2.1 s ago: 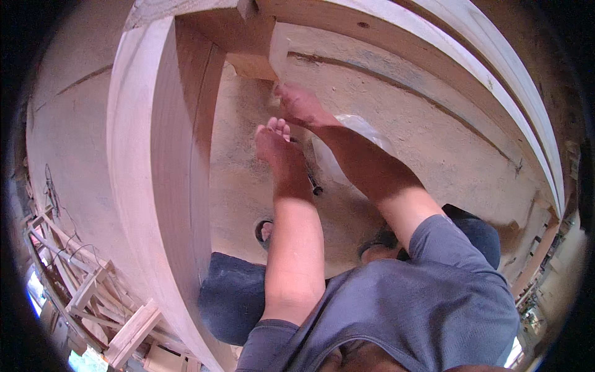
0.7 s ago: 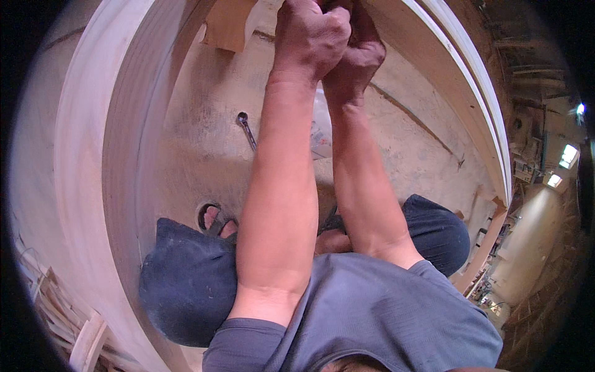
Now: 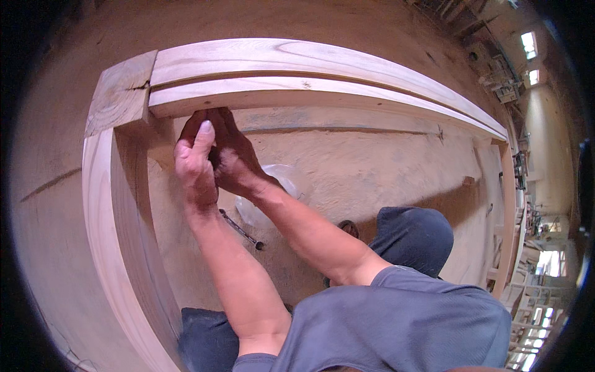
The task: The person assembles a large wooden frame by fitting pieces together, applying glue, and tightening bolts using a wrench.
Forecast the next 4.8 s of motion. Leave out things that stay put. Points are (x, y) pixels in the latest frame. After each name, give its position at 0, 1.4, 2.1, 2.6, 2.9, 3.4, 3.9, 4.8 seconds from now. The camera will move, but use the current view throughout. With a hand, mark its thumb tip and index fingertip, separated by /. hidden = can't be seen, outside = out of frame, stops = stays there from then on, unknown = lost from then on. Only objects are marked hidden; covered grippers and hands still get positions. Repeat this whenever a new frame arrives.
left hand: (204, 123)/(209, 118) (195, 114)/(194, 101) (190, 108)/(192, 93) (189, 119)/(189, 100) (187, 118)/(188, 106) (186, 113)/(185, 104) (184, 111)/(186, 96) (187, 116)/(192, 99)
right hand: (198, 150)/(207, 109) (202, 143)/(201, 106) (205, 153)/(200, 107) (223, 141)/(216, 110) (221, 142)/(213, 113) (222, 138)/(208, 113) (223, 138)/(201, 108) (282, 77)/(268, 74)

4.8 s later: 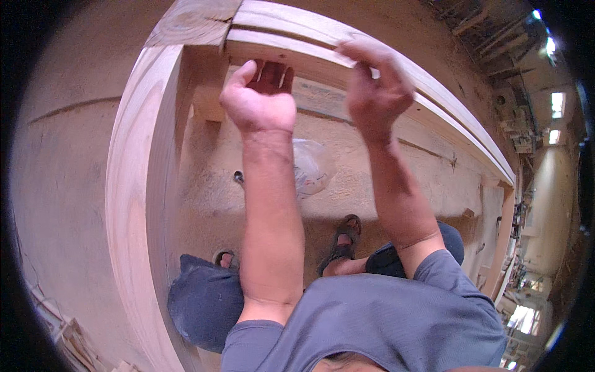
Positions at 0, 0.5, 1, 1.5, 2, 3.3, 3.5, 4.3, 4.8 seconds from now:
metal combination wrench: (242, 182) (242, 182) (242, 182) (242, 182) (242, 182) (242, 182) (242, 182) (263, 180) (274, 146)
left hand: (248, 64)/(256, 52) (256, 69)/(257, 59) (255, 68)/(252, 56) (255, 75)/(253, 60) (255, 73)/(253, 58) (241, 101)/(249, 89) (251, 158)/(254, 159) (257, 175)/(242, 172) (263, 120)/(263, 114)
right hand: (356, 56)/(348, 49) (372, 47)/(365, 39) (369, 47)/(362, 40) (370, 47)/(362, 40) (372, 50)/(362, 42) (369, 61)/(357, 50) (272, 131)/(255, 130) (269, 200)/(266, 196) (262, 150)/(262, 164)

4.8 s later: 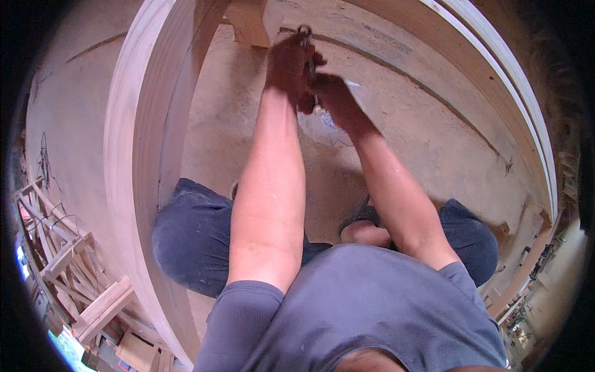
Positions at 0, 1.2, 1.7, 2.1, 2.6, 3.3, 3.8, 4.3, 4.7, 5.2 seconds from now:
metal combination wrench: (310, 67) (293, 34) (289, 9) (285, 23) (275, 26) (310, 18) (304, 27) outside (315, 6) outside
left hand: (312, 49)/(313, 43) (275, 16)/(282, 10) outside unknown
right hand: (305, 80)/(302, 95) (310, 17)/(296, 14) (295, 8)/(279, 10) (275, 22)/(271, 33) (258, 35)/(251, 40) (289, 37)/(287, 36) (295, 36)/(301, 33) (321, 7)/(291, 9) (318, 14)/(308, 8) (296, 10)/(290, 11)

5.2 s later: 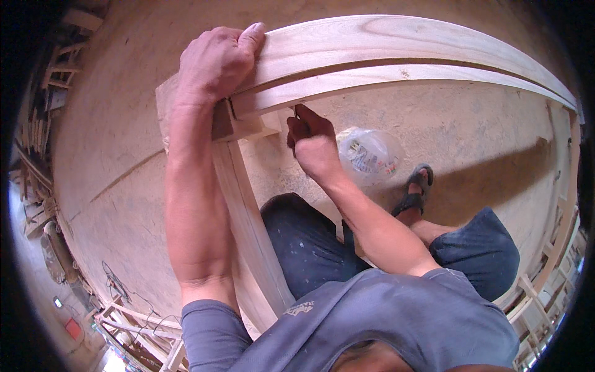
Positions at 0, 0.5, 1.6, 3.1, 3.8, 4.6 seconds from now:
metal combination wrench: (297, 123) (302, 117) (309, 135) (297, 114) (294, 119) (286, 131)
left hand: (257, 28)/(245, 54) (263, 27)/(248, 54) (264, 27)/(246, 49) (275, 112)/(287, 102) (284, 131)/(304, 140) (293, 151)/(294, 154)
right hand: (292, 119)/(287, 120) (295, 114)/(290, 104) (306, 128)/(302, 137) (293, 113)/(281, 87) (287, 105)/(281, 98) (278, 118)/(275, 91)

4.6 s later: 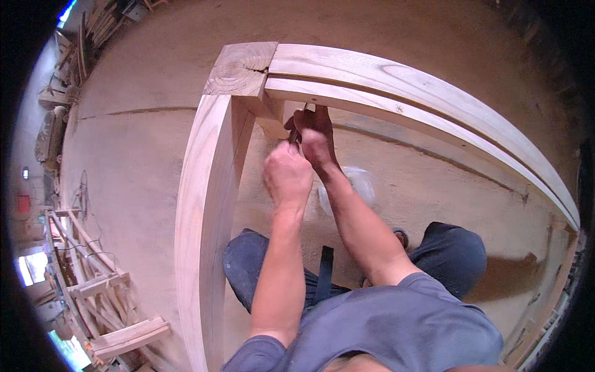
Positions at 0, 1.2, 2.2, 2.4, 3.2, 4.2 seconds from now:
metal combination wrench: (297, 128) (323, 125) (321, 122) (306, 133) (320, 121) (328, 111)
left hand: (294, 146)/(294, 151) (276, 118)/(287, 113) (273, 127)/(283, 119) (258, 132)/(270, 122) (278, 129)/(286, 122) (331, 119)/(331, 118)
right hand: (296, 114)/(305, 96) (315, 130)/(317, 117) (318, 114)/(323, 89) (301, 112)/(304, 94) (314, 114)/(314, 106) (314, 121)/(322, 115)

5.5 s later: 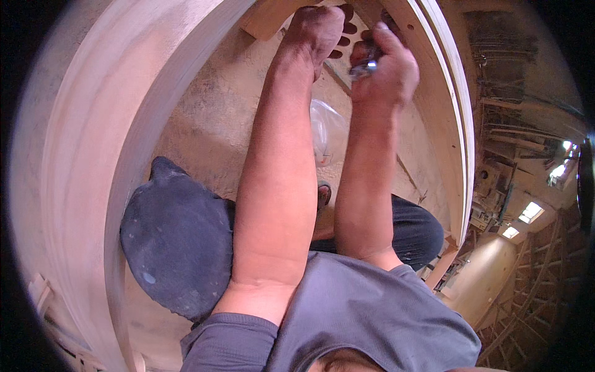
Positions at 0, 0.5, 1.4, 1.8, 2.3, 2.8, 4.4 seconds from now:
metal combination wrench: (370, 54) (376, 55) (333, 51) (336, 54) (358, 59) (354, 55) (334, 82)
left hand: (339, 16)/(350, 22) (316, 9)/(325, 11) outside outside outside outside (375, 15)/(385, 19)
right hand: (381, 30)/(374, 24) (383, 29)/(381, 27) (334, 52)/(335, 32) (338, 47)/(333, 35) (359, 56)/(352, 48) (344, 54)/(344, 46) (364, 54)/(358, 52)

